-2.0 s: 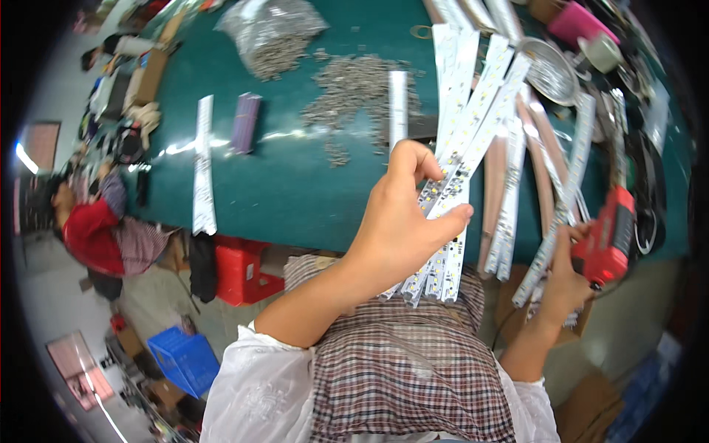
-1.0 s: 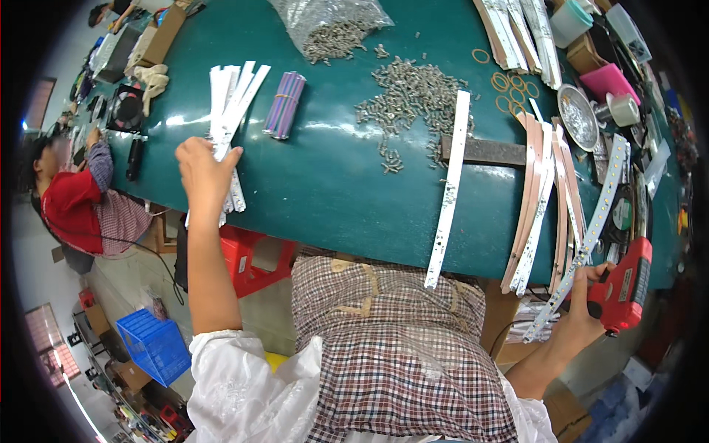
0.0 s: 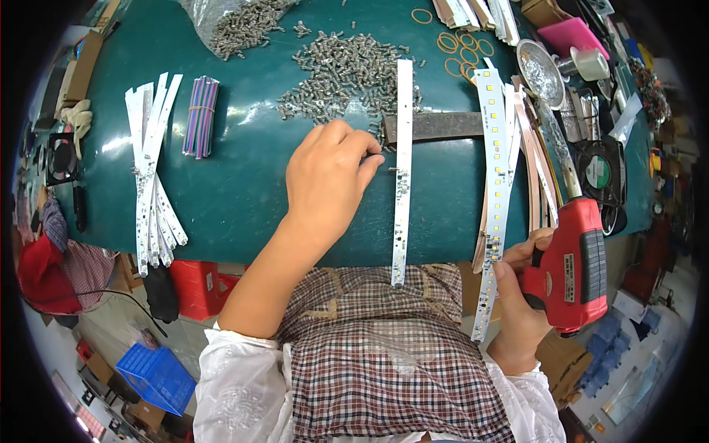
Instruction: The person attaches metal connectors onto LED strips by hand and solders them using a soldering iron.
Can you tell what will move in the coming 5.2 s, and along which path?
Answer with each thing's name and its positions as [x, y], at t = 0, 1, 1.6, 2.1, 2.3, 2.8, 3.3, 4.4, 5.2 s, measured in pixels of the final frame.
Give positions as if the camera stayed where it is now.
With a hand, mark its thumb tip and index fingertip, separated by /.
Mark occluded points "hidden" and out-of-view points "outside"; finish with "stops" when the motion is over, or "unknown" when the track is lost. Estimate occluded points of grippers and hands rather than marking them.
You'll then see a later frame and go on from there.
red soldering gun: [576, 253] [564, 224] [589, 232] [545, 214] [539, 217] [533, 213] [531, 214] [529, 222] [527, 276]
white LED strip: [403, 175] [404, 177] [452, 167] [458, 167] stops
white LED strip: [497, 205] [485, 202] [521, 207] [476, 198] [470, 198] [465, 198] [460, 200] [456, 198] [425, 173]
small metal connector: hidden hidden hidden [465, 213] [455, 211] [453, 212] [449, 210] [446, 208] hidden
left hand: [371, 158]/[370, 150] [393, 197]/[395, 189] [449, 194]/[450, 186] [452, 212]/[454, 199] [447, 207]/[447, 197] [446, 213]/[446, 199] [444, 213]/[438, 194] [441, 208]/[436, 187] [410, 173]/[413, 163]
right hand: [490, 271]/[533, 233] [485, 256]/[521, 218] [521, 244]/[555, 221] [479, 242]/[511, 211] [470, 243]/[501, 210] [462, 245]/[491, 211] [459, 244]/[487, 212] [454, 246]/[480, 217] [472, 292]/[486, 267]

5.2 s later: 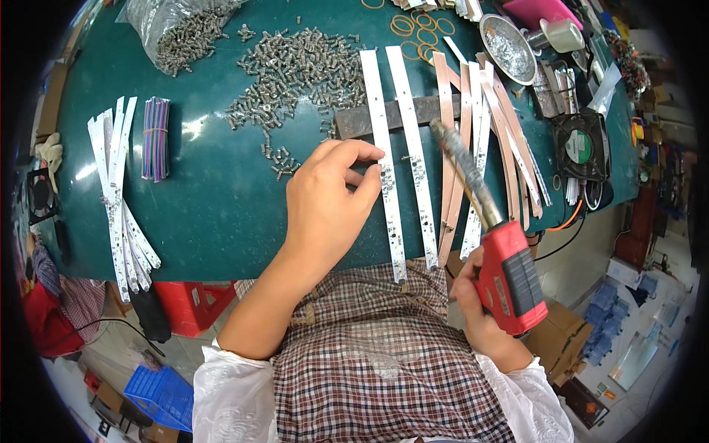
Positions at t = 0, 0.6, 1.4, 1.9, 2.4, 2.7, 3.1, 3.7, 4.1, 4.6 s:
red soldering gun: [507, 264] [471, 270] [473, 274] [475, 283] [467, 279] [515, 278] [458, 152] [547, 156] [629, 222] [561, 213]
white LED strip: [387, 166] [386, 166] [386, 166] [386, 166] [386, 167] [387, 166] [387, 166] [405, 166] stops
white LED strip: hidden hidden hidden hidden hidden [476, 162] [495, 163] [514, 164] [583, 185] [508, 207]
left hand: [371, 169]/[373, 157] [368, 170]/[372, 158] [368, 171]/[375, 157] [368, 171]/[375, 157] [368, 170]/[375, 156] [369, 170]/[375, 157] [371, 177]/[375, 158] [399, 183]/[396, 157] [315, 141]/[308, 133] [328, 147]/[317, 149]
right hand: [451, 285]/[463, 258] [436, 292]/[438, 271] [438, 291]/[443, 279] [440, 288]/[454, 279] [436, 285]/[449, 277] [468, 284]/[479, 269] [451, 183]/[484, 156] [515, 175]/[541, 162] [563, 219]/[602, 204] [504, 240]/[538, 208]

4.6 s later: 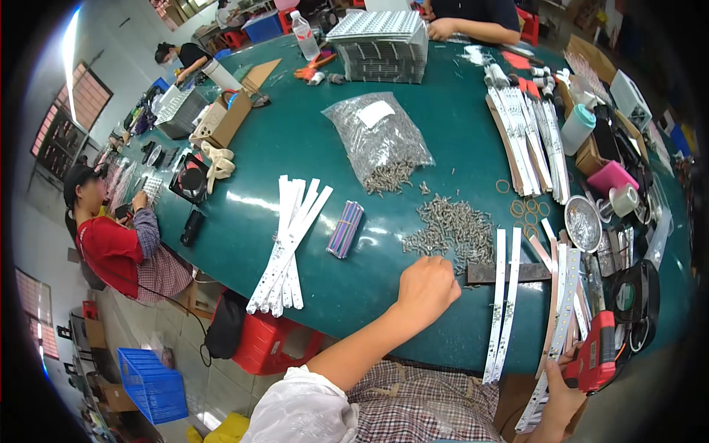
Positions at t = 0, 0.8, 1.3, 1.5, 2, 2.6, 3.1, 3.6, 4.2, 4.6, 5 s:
red soldering gun: [596, 346] [586, 343] [570, 324] [557, 324] [554, 321] [553, 319] [554, 319] [552, 320] [543, 329] [561, 362] [524, 390]
white LED strip: [557, 341] [548, 338] [522, 316] [508, 320] [507, 320] [505, 320] [504, 320] [503, 318] [494, 317] [477, 305] [479, 302]
small metal connector: hidden hidden [480, 303] [490, 326] [496, 327] [496, 326] [494, 327] hidden hidden hidden hidden
left hand: [452, 281]/[445, 280] [450, 288]/[445, 287] [475, 302]/[478, 296] [484, 322]/[487, 315] [490, 327]/[491, 321] stops
right hand: [550, 367]/[580, 343] [536, 365]/[567, 341] [511, 346]/[540, 323] [498, 348]/[527, 323] [500, 342]/[522, 327] [500, 340]/[523, 324] [498, 342]/[524, 324] [496, 344]/[523, 325] [487, 347]/[513, 327] [513, 371]/[534, 353] [488, 403]/[497, 387]

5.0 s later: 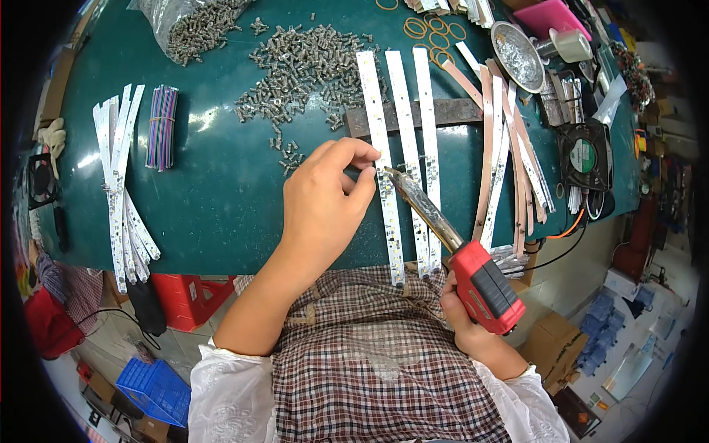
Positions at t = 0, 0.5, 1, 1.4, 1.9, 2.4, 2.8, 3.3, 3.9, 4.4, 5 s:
red soldering gun: [481, 279] [473, 275] [478, 282] [509, 275] [479, 275] [504, 202] [524, 187] [584, 190] [603, 244] [533, 221] [519, 216]
white LED strip: hidden hidden hidden hidden [495, 163] [501, 161] [505, 160] [537, 167] [545, 207] [441, 183] [428, 192]
left hand: [366, 174]/[367, 157] [366, 175]/[370, 159] [367, 175]/[371, 160] [367, 174]/[370, 161] [366, 176]/[370, 161] [367, 179]/[369, 160] [384, 189]/[378, 158] [333, 157]/[329, 149] [329, 148]/[323, 142] [403, 206]/[405, 195] [406, 208]/[402, 190]
right hand: [438, 301]/[444, 279] [437, 293]/[441, 280] [442, 292]/[450, 279] [461, 286]/[469, 272] [442, 298]/[446, 283] [483, 213]/[518, 203] [496, 197]/[529, 188] [537, 197]/[561, 189] [535, 264]/[572, 236] [448, 248]/[481, 219] [435, 250]/[471, 218]

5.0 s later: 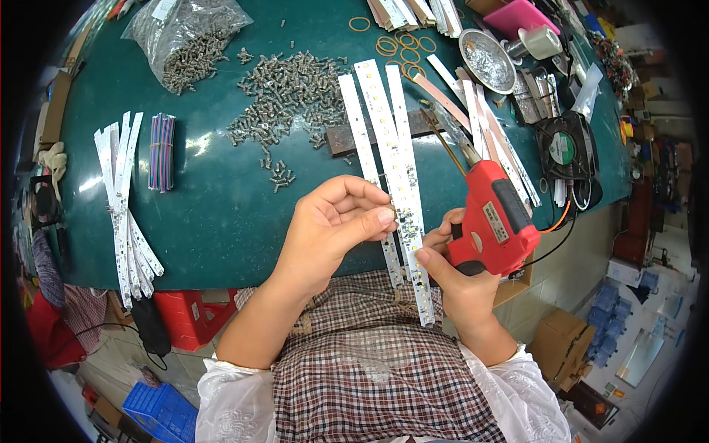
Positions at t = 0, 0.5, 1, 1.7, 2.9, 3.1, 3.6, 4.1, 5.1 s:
red soldering gun: [495, 210] [496, 211] [491, 210] [485, 240] [484, 275] [465, 278] [454, 273] stops
white LED strip: [400, 194] [400, 194] [402, 194] [397, 193] [347, 184] stops
left hand: [386, 213]/[382, 197] [385, 213]/[382, 198] [386, 213]/[383, 199] [387, 211]/[385, 196] [335, 191]/[331, 169] [335, 193]/[338, 168] stops
right hand: [418, 250]/[450, 217] [419, 252]/[451, 217] [417, 254]/[448, 219] [411, 262]/[437, 230] [435, 297]/[440, 275] [425, 301]/[429, 277] [419, 297]/[419, 282] [417, 295]/[417, 280] [418, 297]/[416, 276]

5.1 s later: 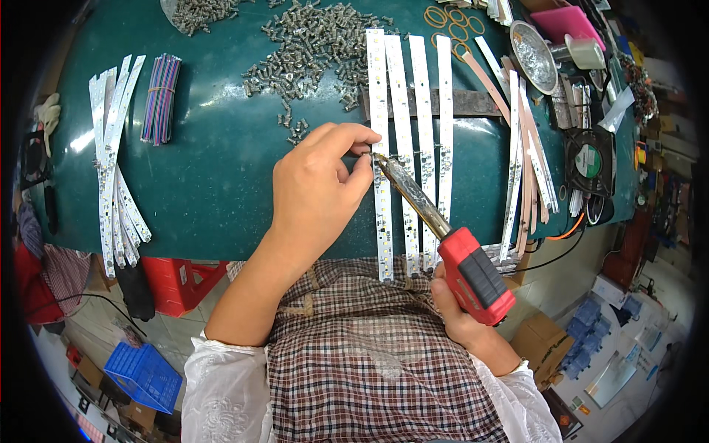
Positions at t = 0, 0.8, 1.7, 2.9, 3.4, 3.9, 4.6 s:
red soldering gun: [470, 267] [539, 166] [532, 161] [589, 228] [527, 196] [528, 193] [525, 206]
white LED strip: [381, 157] [387, 157] [415, 153] stops
white LED strip: [516, 161] hidden [501, 170] [540, 200] [448, 181] [447, 188] [442, 186]
left hand: [359, 161]/[369, 138] [370, 174]/[372, 141] [332, 136]/[330, 123] [363, 144]/[358, 139] [409, 186]/[410, 176] [418, 200]/[414, 179] [418, 203]/[418, 190]
right hand: [429, 288]/[431, 266] [521, 182]/[548, 176] [505, 181]/[535, 171] [516, 235]/[554, 215] [440, 231]/[480, 193] [446, 224]/[477, 195] [432, 238]/[474, 196]

